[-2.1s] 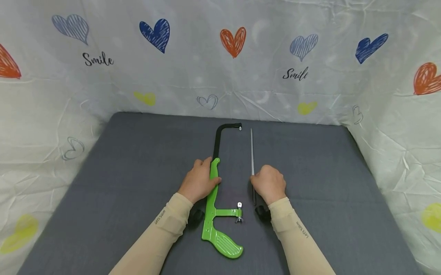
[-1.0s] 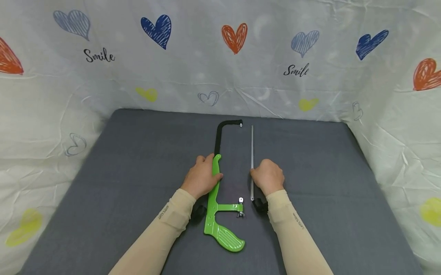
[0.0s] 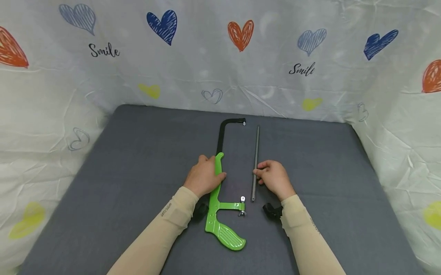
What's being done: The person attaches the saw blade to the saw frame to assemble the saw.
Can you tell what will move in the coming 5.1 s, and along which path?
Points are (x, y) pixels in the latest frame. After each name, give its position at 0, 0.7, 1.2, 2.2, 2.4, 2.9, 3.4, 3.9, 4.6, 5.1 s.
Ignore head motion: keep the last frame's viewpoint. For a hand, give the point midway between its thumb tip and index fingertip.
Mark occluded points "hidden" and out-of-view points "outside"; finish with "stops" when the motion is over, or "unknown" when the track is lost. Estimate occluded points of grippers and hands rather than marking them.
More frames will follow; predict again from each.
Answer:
thin metal saw blade: (256, 163) (249, 161) (247, 160) (245, 160) (246, 160) (247, 159) (247, 158) (246, 159) stops
right hand: (242, 168) (236, 167) (234, 167) stops

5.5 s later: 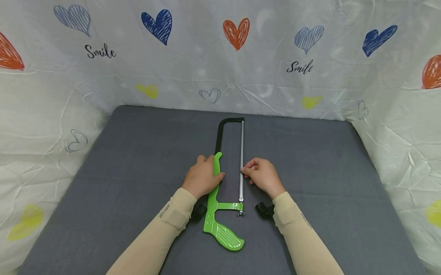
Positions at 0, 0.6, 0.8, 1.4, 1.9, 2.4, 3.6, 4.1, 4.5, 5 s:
right hand: (230, 169) (229, 170) (230, 175) (230, 211) stops

